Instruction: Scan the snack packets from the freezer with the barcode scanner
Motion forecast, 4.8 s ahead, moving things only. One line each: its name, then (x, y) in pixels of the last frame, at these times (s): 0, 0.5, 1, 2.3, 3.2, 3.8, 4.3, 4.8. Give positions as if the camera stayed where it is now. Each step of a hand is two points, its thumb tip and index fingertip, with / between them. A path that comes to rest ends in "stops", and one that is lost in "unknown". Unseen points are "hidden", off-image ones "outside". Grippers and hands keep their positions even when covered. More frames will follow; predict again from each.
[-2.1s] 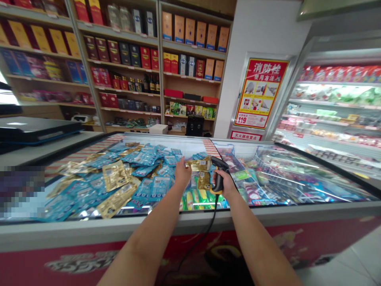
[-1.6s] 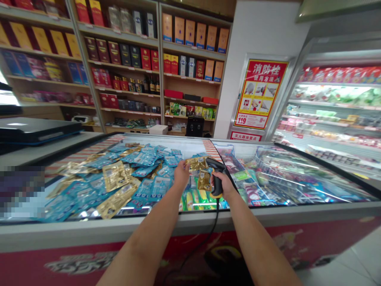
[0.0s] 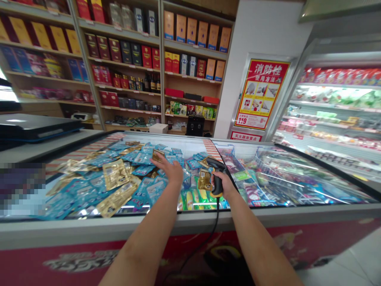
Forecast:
black and yellow barcode scanner: (217, 175) (218, 175) (217, 175) (218, 175) (218, 176) (219, 176) (220, 173) (225, 173)
gold snack packet: (204, 180) (204, 180) (204, 180) (191, 162) (193, 162) (186, 160) (181, 163) (180, 164)
left hand: (174, 163)/(156, 153) (175, 162)/(159, 150) (179, 162)/(173, 151) (189, 165)/(187, 162) (187, 166)/(185, 161) (181, 164)/(178, 156) (176, 167)/(180, 160) (198, 174)/(198, 166)
right hand: (214, 172)/(214, 178) (214, 172)/(214, 177) (214, 172)/(213, 177) (215, 172)/(214, 175) (214, 172)/(213, 179) (214, 172)/(214, 177) (217, 169)/(215, 171) (223, 169)/(222, 169)

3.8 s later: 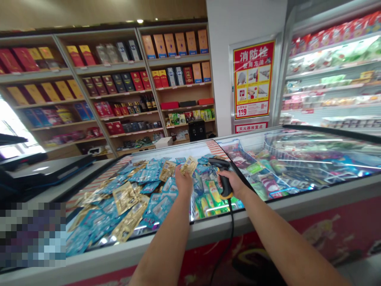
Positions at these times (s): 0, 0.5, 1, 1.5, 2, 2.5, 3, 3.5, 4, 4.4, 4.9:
black and yellow barcode scanner: (224, 176) (226, 172) (232, 170) (229, 171) (227, 174) (227, 173) (227, 173) (225, 176) stops
gold snack packet: (189, 167) (185, 171) (184, 173) (189, 171) (190, 170) (187, 173) (185, 177) hidden hidden hidden hidden
left hand: (186, 172)/(181, 165) (182, 176)/(184, 168) (205, 177)/(204, 169) (208, 179)/(201, 170) (207, 181)/(203, 169) (207, 179)/(204, 176) (198, 170)/(199, 173) unknown
right hand: (219, 172)/(220, 178) (222, 168)/(220, 171) (228, 167)/(228, 167) (226, 168)/(226, 169) (223, 169)/(222, 171) (223, 169)/(222, 171) (222, 170)/(222, 172) (220, 173)/(219, 176) stops

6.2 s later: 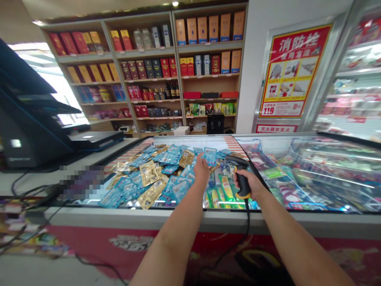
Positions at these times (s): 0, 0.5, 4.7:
black and yellow barcode scanner: (242, 175) (241, 176) (252, 187)
blue snack packet: (210, 157) (202, 160) hidden
right hand: (237, 171)/(236, 176) (236, 172)/(236, 176) (245, 185)/(244, 185)

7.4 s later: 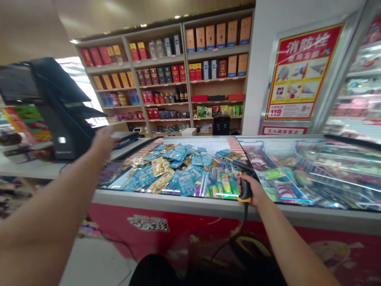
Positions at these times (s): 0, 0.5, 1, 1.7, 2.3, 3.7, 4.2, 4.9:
black and yellow barcode scanner: (245, 180) (249, 179) (247, 179) (237, 180) (238, 180) (238, 182) (238, 184) (243, 179)
gold snack packet: hidden (235, 154) (224, 155) (208, 157) (210, 158) (187, 163) stops
right hand: (240, 176)/(238, 177) (246, 172)/(245, 174) (243, 174)/(243, 176) (232, 176)/(232, 178) (233, 176)/(232, 178) (234, 178)/(234, 179) (233, 181)/(234, 181) (240, 174)/(240, 175)

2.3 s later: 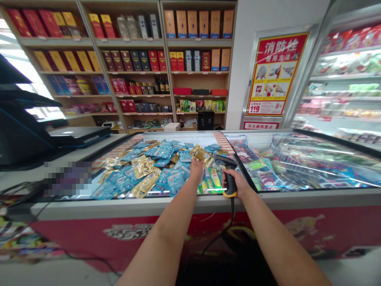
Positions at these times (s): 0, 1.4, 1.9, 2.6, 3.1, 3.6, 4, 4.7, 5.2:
gold snack packet: (199, 154) (175, 160) stops
blue snack packet: hidden hidden hidden hidden (223, 157) (214, 158) (206, 159) (207, 159) (203, 158)
left hand: (204, 161)/(200, 156) (171, 163)/(172, 160) unknown
right hand: (224, 171)/(223, 173) (225, 173)/(225, 174) (225, 176)/(225, 176) (231, 168)/(231, 170) (233, 166)/(233, 168) (226, 170)/(226, 172) stops

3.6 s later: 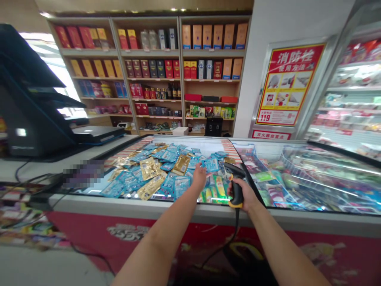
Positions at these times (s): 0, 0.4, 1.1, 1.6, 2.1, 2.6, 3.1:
blue snack packet: (220, 166) (212, 166) (213, 166) (209, 164) (183, 164) (157, 164) (175, 151)

